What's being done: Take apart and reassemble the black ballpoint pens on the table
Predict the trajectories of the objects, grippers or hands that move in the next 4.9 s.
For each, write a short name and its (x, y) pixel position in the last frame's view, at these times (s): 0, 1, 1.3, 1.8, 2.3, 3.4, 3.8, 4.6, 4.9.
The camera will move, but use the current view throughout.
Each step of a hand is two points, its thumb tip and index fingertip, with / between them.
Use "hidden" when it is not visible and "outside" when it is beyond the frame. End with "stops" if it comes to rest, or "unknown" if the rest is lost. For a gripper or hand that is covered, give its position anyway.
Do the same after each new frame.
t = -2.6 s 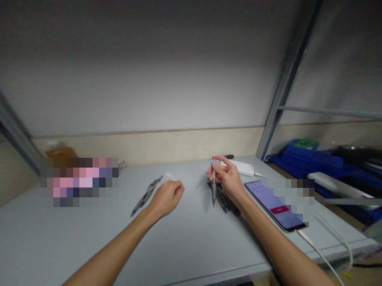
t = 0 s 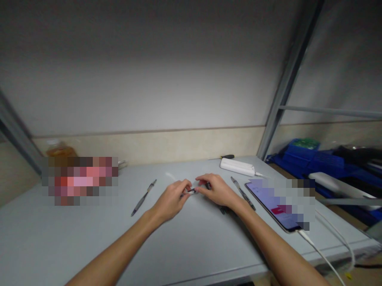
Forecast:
black ballpoint pen: (191, 191) (190, 182) (189, 182) (189, 181) (191, 179) (190, 177) (190, 177) (190, 169) (188, 168)
left hand: (189, 193)/(192, 190) (180, 181)/(180, 187) (179, 181)/(179, 188) (178, 181)/(179, 189) (180, 177)/(180, 189) (177, 174)/(174, 187) (174, 170)/(174, 190) (172, 170)/(172, 180) (169, 168)/(169, 177)
right hand: (196, 188)/(195, 182) (198, 180)/(201, 190) (197, 180)/(200, 190) (197, 180)/(201, 188) (199, 181)/(196, 178) (201, 173)/(203, 182) (202, 176)/(202, 173) (208, 171)/(209, 167) (211, 167)/(212, 164)

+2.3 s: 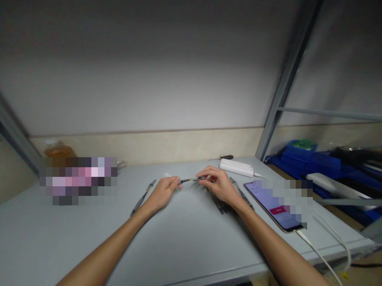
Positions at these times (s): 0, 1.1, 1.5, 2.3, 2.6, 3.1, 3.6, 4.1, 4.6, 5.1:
black ballpoint pen: (191, 180) (190, 178) (190, 177) (190, 170) (188, 168) (188, 167) (192, 175) stops
left hand: (180, 178)/(179, 190) (177, 174)/(174, 187) (174, 170)/(173, 190) (172, 170)/(172, 180) (169, 169)/(169, 178) (170, 169)/(170, 179) (176, 173)/(175, 184) (181, 178)/(178, 177) stops
right hand: (199, 181)/(196, 178) (201, 174)/(202, 182) (201, 177)/(202, 174) (208, 171)/(209, 167) (211, 168)/(212, 164) (209, 169)/(210, 165) (205, 175)/(205, 171) (205, 169)/(200, 174) (206, 166)/(207, 184) (204, 170)/(204, 182)

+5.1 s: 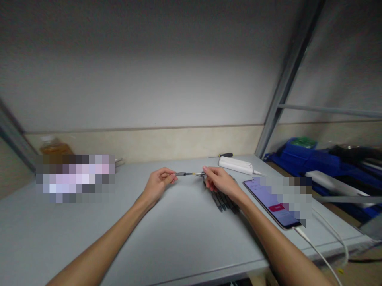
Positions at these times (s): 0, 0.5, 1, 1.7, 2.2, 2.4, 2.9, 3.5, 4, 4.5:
black ballpoint pen: (192, 174) (191, 173) (190, 175) (193, 178) (200, 176) (214, 179) (224, 180) (223, 181) (216, 182) (209, 197)
left hand: (178, 175)/(175, 175) (178, 175)/(174, 177) (178, 177)/(173, 180) (175, 175)/(176, 176) (191, 190)/(191, 190) (189, 189)/(190, 190) (184, 186)/(185, 190) (182, 187)/(184, 191) (180, 187)/(181, 190) (182, 190)/(183, 193)
right hand: (202, 168)/(202, 180) (200, 173)/(199, 170) (201, 175)/(201, 178) (203, 174)/(206, 183) (208, 163)/(205, 165) (216, 157)/(215, 153) (221, 155)/(221, 152) (218, 156)/(218, 153) (213, 159)/(213, 154) (200, 180)/(201, 172)

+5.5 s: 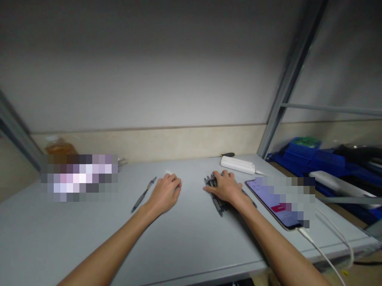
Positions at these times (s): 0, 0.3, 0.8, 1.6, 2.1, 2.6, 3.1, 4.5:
black ballpoint pen: (144, 195) (144, 195) (144, 195) (144, 195) (161, 192) (177, 189) (191, 186) (190, 176)
left hand: (180, 188)/(180, 190) (181, 188)/(180, 192) (181, 189)/(181, 192) (168, 185)/(171, 181) (158, 187)/(164, 182) (153, 186)/(160, 178) (187, 190)/(192, 189) (179, 176)/(180, 181)
right hand: (205, 187)/(212, 175) (207, 186)/(214, 178) (208, 185)/(214, 176) (204, 183)/(214, 175) (203, 184)/(208, 173) (202, 184)/(206, 173) (196, 184)/(196, 186) (200, 175)/(197, 179)

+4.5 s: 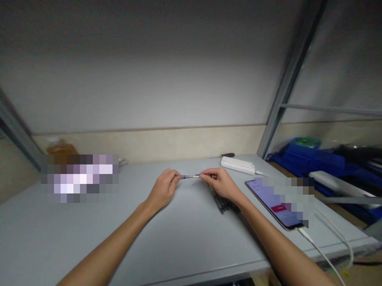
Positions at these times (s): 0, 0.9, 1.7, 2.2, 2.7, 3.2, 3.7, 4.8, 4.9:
black ballpoint pen: (190, 176) (190, 177) (193, 172) (191, 170) (189, 168) (192, 168) (188, 173) (195, 174) (195, 173)
left hand: (180, 176)/(180, 181) (179, 175)/(178, 186) (178, 175)/(178, 179) (173, 166)/(169, 185) (169, 164)/(167, 183) (172, 166)/(169, 185) (172, 167)/(169, 182) (182, 176)/(178, 176) (183, 176)/(178, 177)
right hand: (200, 175)/(197, 179) (200, 176)/(200, 178) (205, 167)/(205, 173) (207, 167)/(204, 166) (214, 160)/(214, 163) (211, 162)/(211, 165) (202, 173)/(201, 175) (207, 164)/(209, 181) (207, 164)/(207, 177)

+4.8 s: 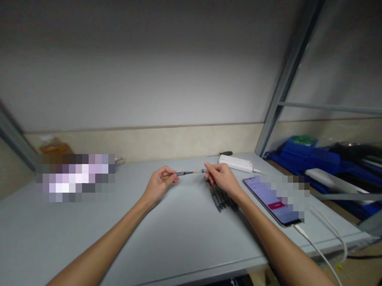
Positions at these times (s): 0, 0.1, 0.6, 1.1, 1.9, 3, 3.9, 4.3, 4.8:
black ballpoint pen: (192, 172) (193, 172) (192, 173) (191, 173) (191, 175) (205, 177) (209, 179) (210, 178) (207, 187)
left hand: (179, 175)/(175, 175) (180, 175)/(175, 175) (180, 175)/(175, 175) (180, 176)/(174, 177) (180, 176)/(174, 179) (187, 182)/(185, 186) (188, 185)/(186, 189) stops
right hand: (204, 162)/(207, 179) (205, 162)/(205, 175) (202, 166)/(203, 177) (200, 169)/(202, 180) (199, 171)/(200, 177) (205, 164)/(207, 153) (205, 165)/(205, 153) (206, 162)/(206, 155) (198, 175)/(199, 166)

